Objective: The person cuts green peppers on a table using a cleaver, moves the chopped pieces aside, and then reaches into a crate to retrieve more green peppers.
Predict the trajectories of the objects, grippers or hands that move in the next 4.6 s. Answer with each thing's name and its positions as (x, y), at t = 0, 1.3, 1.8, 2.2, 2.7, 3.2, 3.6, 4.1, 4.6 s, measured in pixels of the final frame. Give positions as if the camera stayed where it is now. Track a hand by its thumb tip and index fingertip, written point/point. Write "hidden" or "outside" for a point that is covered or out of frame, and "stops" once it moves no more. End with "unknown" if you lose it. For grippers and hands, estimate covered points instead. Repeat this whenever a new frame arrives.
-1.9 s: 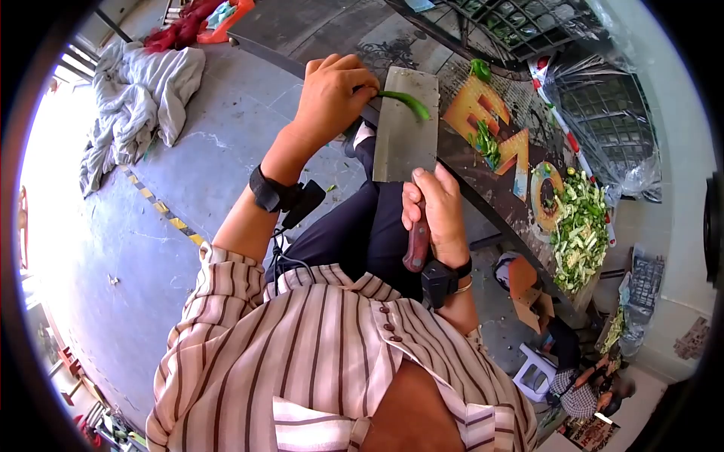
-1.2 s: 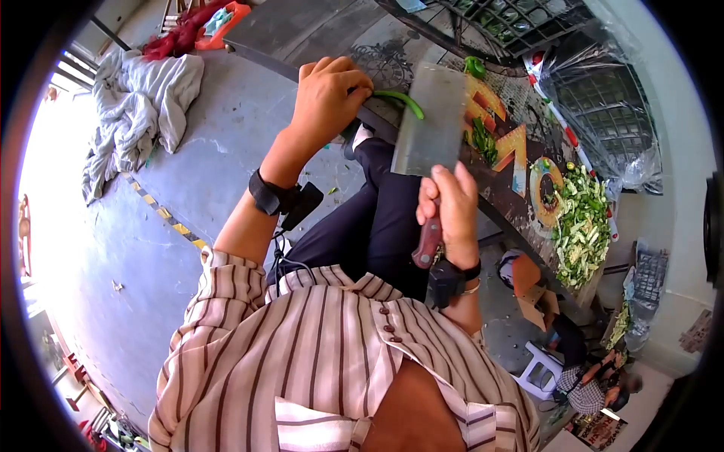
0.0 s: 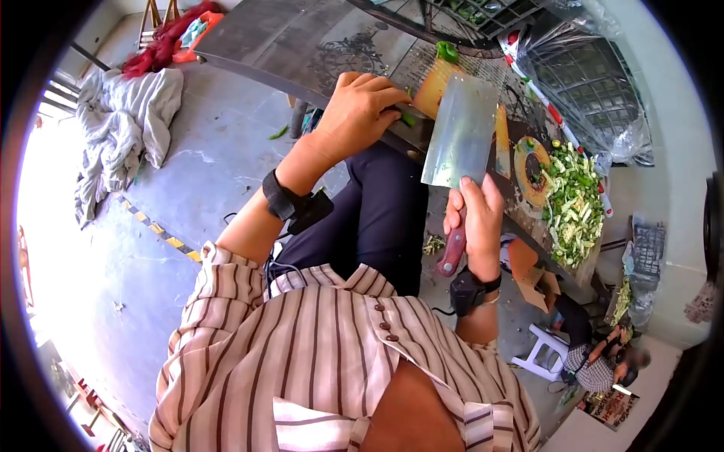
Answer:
cleaver with reddish wooden handle: (459, 138) (405, 88) (401, 68) (398, 78) (391, 83) (401, 62) (378, 78) (377, 78) (374, 67)
slender green pepper: (403, 115) (398, 117) (397, 117) (391, 114) (382, 112) stops
left hand: (396, 112)/(405, 103) (388, 113)/(391, 108) (387, 112)/(390, 108) unknown
right hand: (466, 178)/(463, 186) (437, 128)/(449, 127) (426, 105)/(439, 107) (430, 120)/(444, 122) (425, 119)/(440, 120) (428, 101)/(439, 102) (416, 118)/(428, 117) (416, 118)/(429, 116) (406, 99)/(420, 99)

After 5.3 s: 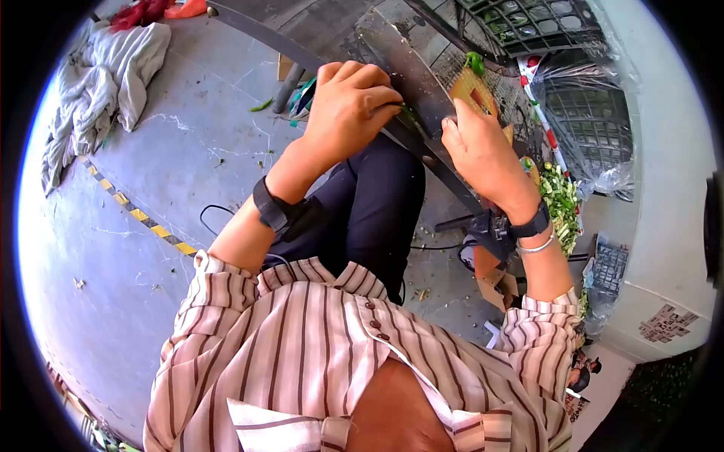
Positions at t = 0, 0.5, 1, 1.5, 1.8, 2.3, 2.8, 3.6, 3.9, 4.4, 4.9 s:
cleaver with reddish wooden handle: (409, 77) (401, 63) (399, 74) (383, 58) (401, 62) (396, 61) (383, 55) (435, 129) (477, 157) (518, 197) (524, 217)
slender green pepper: (408, 114) (400, 105) (395, 105) (395, 104) (395, 103) (392, 102) hidden hidden hidden hidden (382, 44)
thick curved green pepper: (475, 63) (475, 63) (475, 63) (475, 63) (475, 63) (475, 63) (475, 63) (475, 63) (475, 63) (475, 63) (514, 111)
left hand: (393, 108)/(394, 101) (382, 104)/(385, 98) (382, 102)/(382, 99) (382, 102)/(380, 99) (383, 102)/(382, 99) (380, 104)/(375, 95) (382, 105)/(378, 97) (363, 52)/(359, 48) (369, 44)/(363, 41) (475, 73)/(486, 60) (508, 118)/(515, 110)
right hand: (445, 123)/(456, 123) (437, 106)/(448, 106) (442, 121)/(451, 122) (427, 104)/(439, 103) (440, 109)/(452, 112) (436, 113)/(449, 116) (421, 100)/(432, 100) (438, 170)/(437, 175) (476, 188)/(471, 192) (508, 230)/(502, 229) (510, 251)/(506, 248)

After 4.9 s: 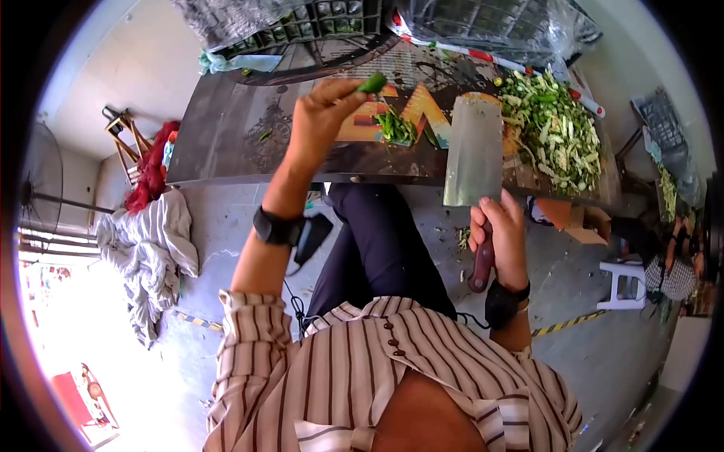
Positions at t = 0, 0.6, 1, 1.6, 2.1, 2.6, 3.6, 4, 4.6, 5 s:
cleaver with reddish wooden handle: (474, 156) (524, 184) (525, 183) (519, 164) (500, 154) (487, 137) (499, 146) (452, 149) (388, 145) (364, 137)
thick curved green pepper: (372, 85) (475, 154) (476, 155) (469, 174) (469, 180) (465, 177) (338, 139) (303, 135) (311, 142) (310, 145)
left hand: (362, 98)/(366, 85) (468, 169)/(468, 161) (475, 169)/(475, 149) (470, 190)/(469, 164) (470, 198)/(467, 171) (464, 193)/(461, 169) (338, 159)/(331, 123) (296, 155)/(308, 136) (300, 159)/(307, 146) (305, 164)/(303, 153)
right hand: (485, 199)/(480, 199) (521, 219)/(518, 221) (522, 219)/(518, 223) (509, 209)/(510, 215) (493, 204)/(503, 205) (494, 175)/(500, 179) (506, 185)/(508, 195) (466, 193)/(473, 203) (411, 194)/(417, 198) (390, 183)/(394, 187)

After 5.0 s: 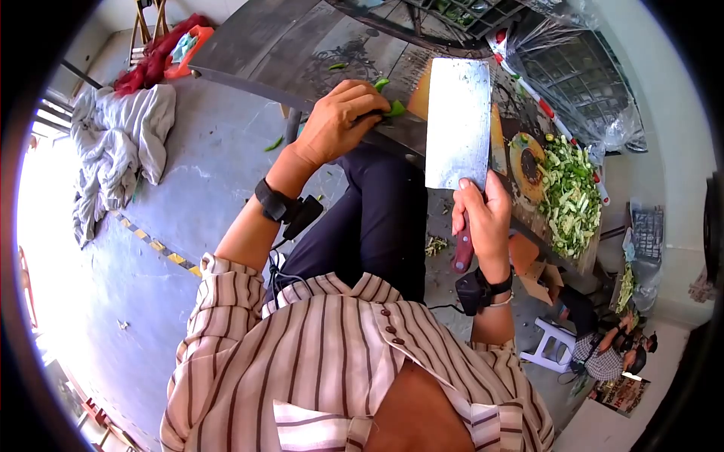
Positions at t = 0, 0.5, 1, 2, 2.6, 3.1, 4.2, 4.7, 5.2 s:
cleaver with reddish wooden handle: (458, 129) (443, 133) (432, 162) (437, 171) (463, 177) (499, 169) (483, 184) (445, 176) (436, 175)
thick curved green pepper: (390, 103) (389, 110) (391, 109) (391, 110) (407, 109) (451, 140) (410, 105) (400, 110) (398, 111)
left hand: (377, 118)/(384, 108) (375, 121)/(383, 111) (376, 120)/(385, 114) (390, 125)/(392, 110) (398, 122)/(401, 109) (436, 116)/(447, 130) (397, 115)/(406, 107) (388, 121)/(396, 113) (387, 123)/(396, 115)
right hand: (462, 182)/(461, 187) (446, 181)/(442, 187) (436, 206)/(432, 211) (440, 214)/(435, 216) (460, 225)/(456, 229) (493, 231)/(501, 218) (476, 231)/(472, 237) (452, 220)/(445, 226) (444, 222)/(440, 229)

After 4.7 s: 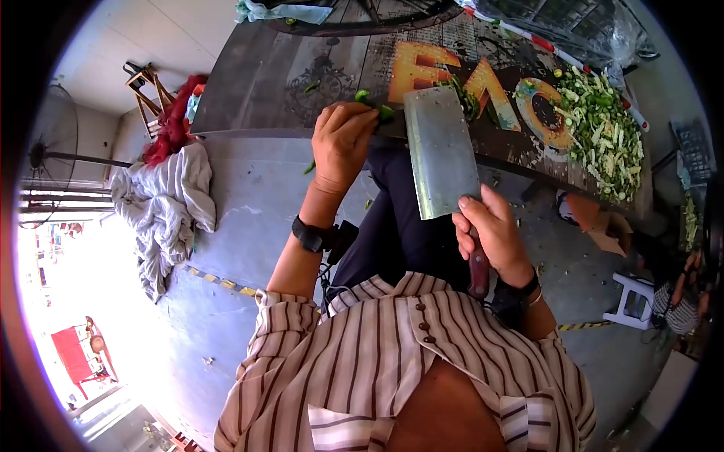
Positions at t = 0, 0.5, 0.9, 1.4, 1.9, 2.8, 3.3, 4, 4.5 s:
cleaver with reddish wooden handle: (442, 156) (433, 157) (431, 158) (430, 156) (426, 151) (421, 151) (416, 142) stops
left hand: (371, 120)/(373, 111) (370, 123)/(374, 113) (371, 122)/(375, 112) (373, 122)/(377, 113) (372, 122)/(377, 114) (372, 122)/(375, 113) (373, 124)/(377, 114) (358, 111)/(352, 99) (361, 112)/(353, 101)
right hand: (463, 199)/(459, 207) (455, 203)/(455, 212) (454, 205)/(454, 212) (452, 201)/(454, 210) (449, 191)/(449, 200) (438, 193)/(438, 201) (434, 183)/(433, 191) (436, 179)/(434, 186) (432, 186)/(433, 195)

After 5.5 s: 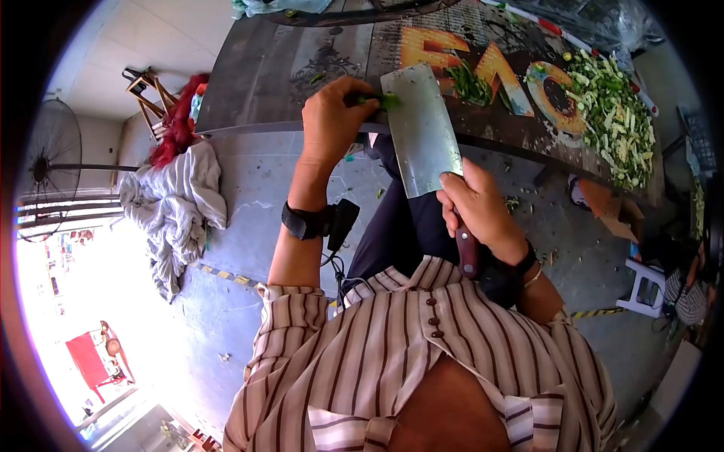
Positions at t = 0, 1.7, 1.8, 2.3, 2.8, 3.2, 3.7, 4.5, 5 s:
cleaver with reddish wooden handle: (422, 134) (407, 133) (406, 131) (402, 135) (402, 132) (397, 133) (395, 135) (395, 133) (389, 132)
thick curved green pepper: (384, 102) (373, 97) (372, 96) (370, 97) (361, 96) stops
left hand: (371, 103)/(365, 90) (350, 99)/(350, 90) (350, 99)/(350, 90) (351, 98)/(349, 90) (339, 104)/(339, 93) (338, 103)/(338, 92) (341, 103)/(342, 94) stops
right hand: (443, 176)/(445, 187) (429, 171)/(431, 180) (429, 170)/(431, 179) (427, 171)/(427, 180) (425, 167)/(428, 177) (420, 167)/(421, 176) (418, 169)/(418, 175) (417, 165)/(416, 172) (409, 164)/(405, 167)

